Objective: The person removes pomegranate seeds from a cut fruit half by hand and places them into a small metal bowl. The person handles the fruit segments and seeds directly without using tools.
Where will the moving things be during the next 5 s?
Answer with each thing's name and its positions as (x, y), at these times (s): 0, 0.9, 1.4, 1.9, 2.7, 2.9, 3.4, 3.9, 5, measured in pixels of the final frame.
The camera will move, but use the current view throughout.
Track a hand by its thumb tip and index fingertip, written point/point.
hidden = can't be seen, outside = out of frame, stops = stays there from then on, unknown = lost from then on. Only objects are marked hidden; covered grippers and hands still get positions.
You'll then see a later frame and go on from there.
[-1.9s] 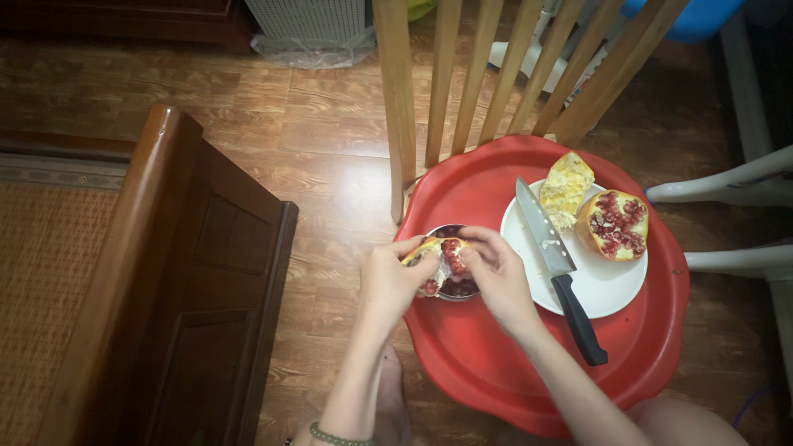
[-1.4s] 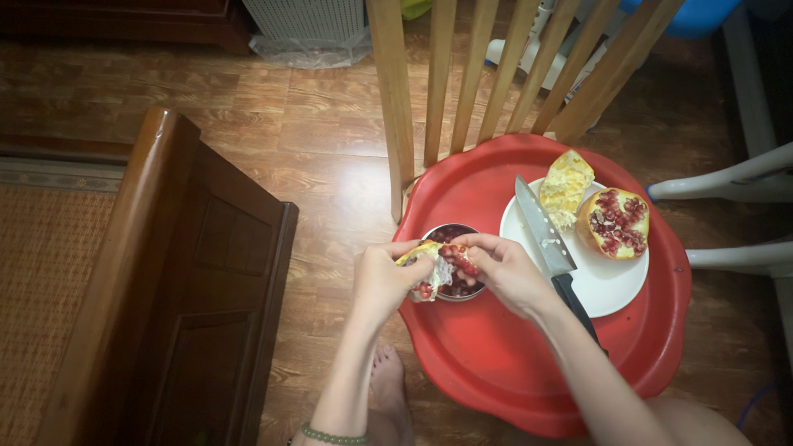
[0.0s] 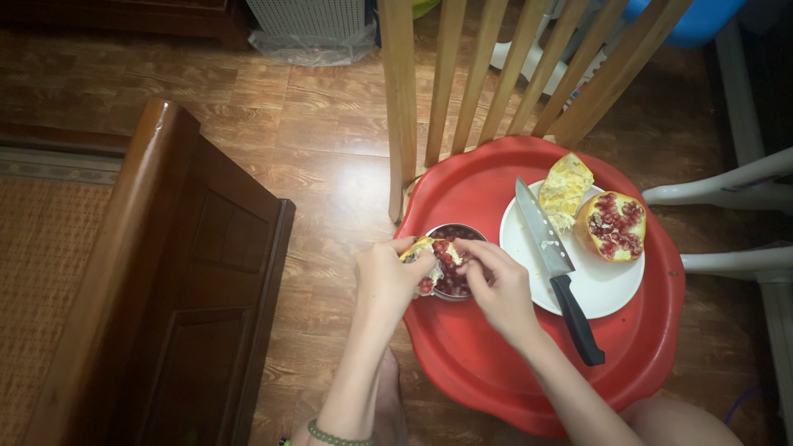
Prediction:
pomegranate segment with seeds: (434, 259) (431, 257) (428, 254) (435, 249) (454, 248) (455, 249) (450, 246) stops
black-handled kitchen knife: (556, 271) (556, 271) (556, 271) (556, 271) (584, 255) stops
small bunch of loose pomegranate seeds: hidden (483, 259) (485, 257) (538, 250) (518, 250) stops
left hand: (428, 252)/(422, 242) (423, 249)/(416, 237) (420, 247)/(418, 235) (428, 243)/(427, 231) (448, 244)/(445, 232) (447, 244)/(444, 230) (444, 241)/(442, 230) (436, 237)/(426, 222) (442, 238)/(438, 229)
right hand: (471, 263)/(458, 243) (492, 257)/(475, 244) (483, 260)/(474, 246) (533, 252)/(525, 240) (552, 270)/(541, 252) (551, 285)/(546, 265) (541, 279)/(549, 274) (465, 275)/(464, 264) (557, 264)/(563, 265)

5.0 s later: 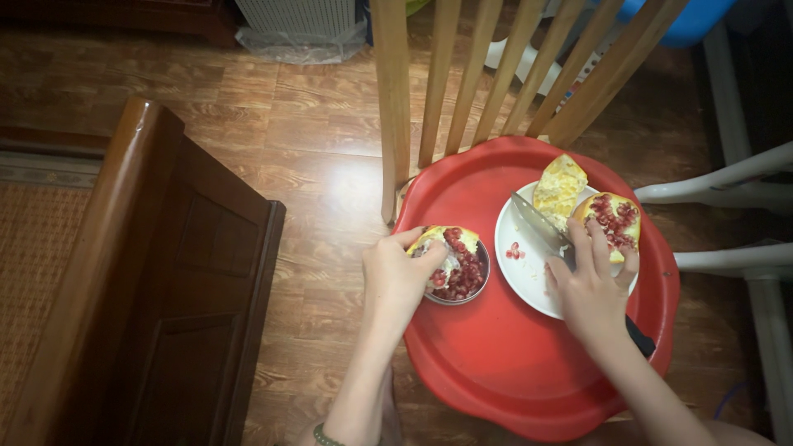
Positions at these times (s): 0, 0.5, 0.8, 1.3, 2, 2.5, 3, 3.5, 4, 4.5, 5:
left hand: (440, 242)/(436, 233) (436, 242)/(421, 225) (434, 243)/(425, 227) (426, 239)/(419, 225) (433, 239)/(427, 226) stops
right hand: (555, 267)/(561, 269) (558, 274)/(558, 269) (558, 260)/(550, 263) (452, 286)/(454, 271) (522, 259)/(520, 238) (519, 253)/(521, 246) (494, 261)/(497, 257) (525, 258)/(531, 253) (533, 267)/(535, 262) (561, 279)/(570, 279) (548, 252)/(542, 234)

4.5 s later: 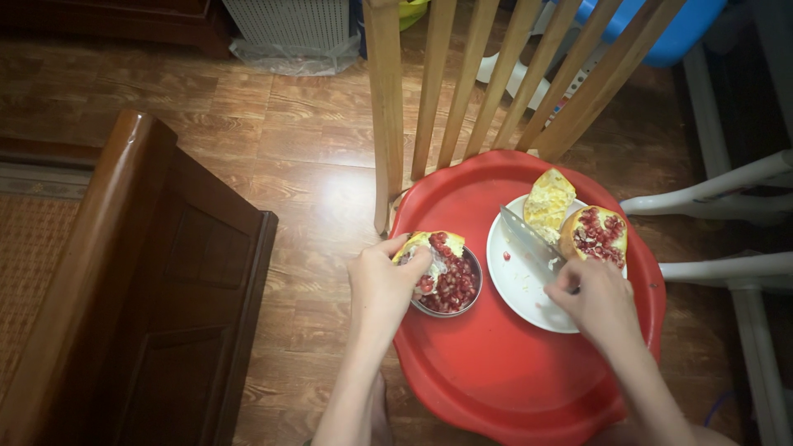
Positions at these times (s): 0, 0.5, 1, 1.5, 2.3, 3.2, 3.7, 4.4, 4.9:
pomegranate segment with seeds: (432, 253) (438, 253) (436, 252) (431, 255) (427, 264) (430, 277) (425, 275) (427, 281) (424, 286)
left hand: (426, 248)/(415, 234) (431, 249)/(418, 236) (429, 247)/(413, 234) (425, 249)/(415, 235) (422, 257)/(423, 250) (435, 280)/(420, 265) (427, 275)/(417, 264) (429, 287)/(424, 272) (427, 290)/(420, 279)
right hand: (553, 288)/(562, 288) (540, 261)/(533, 244) (524, 263)/(525, 257) (518, 263)/(517, 249) (453, 276)/(465, 251) (467, 263)/(461, 262) (470, 274)/(463, 264) (459, 280)/(450, 259) (457, 285)/(449, 267)

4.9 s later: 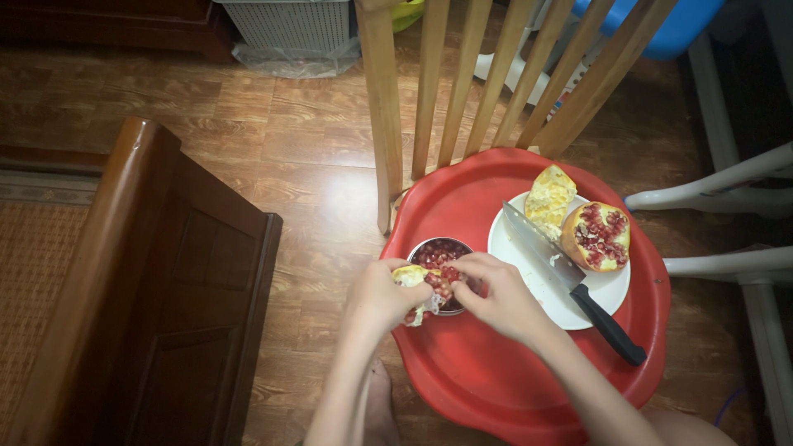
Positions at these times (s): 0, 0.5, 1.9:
left hand: (427, 289)/(420, 279) (430, 291)/(414, 274) (423, 287)/(407, 266)
right hand: (456, 284)/(448, 266) (459, 269)/(448, 267) (509, 252)/(509, 253)

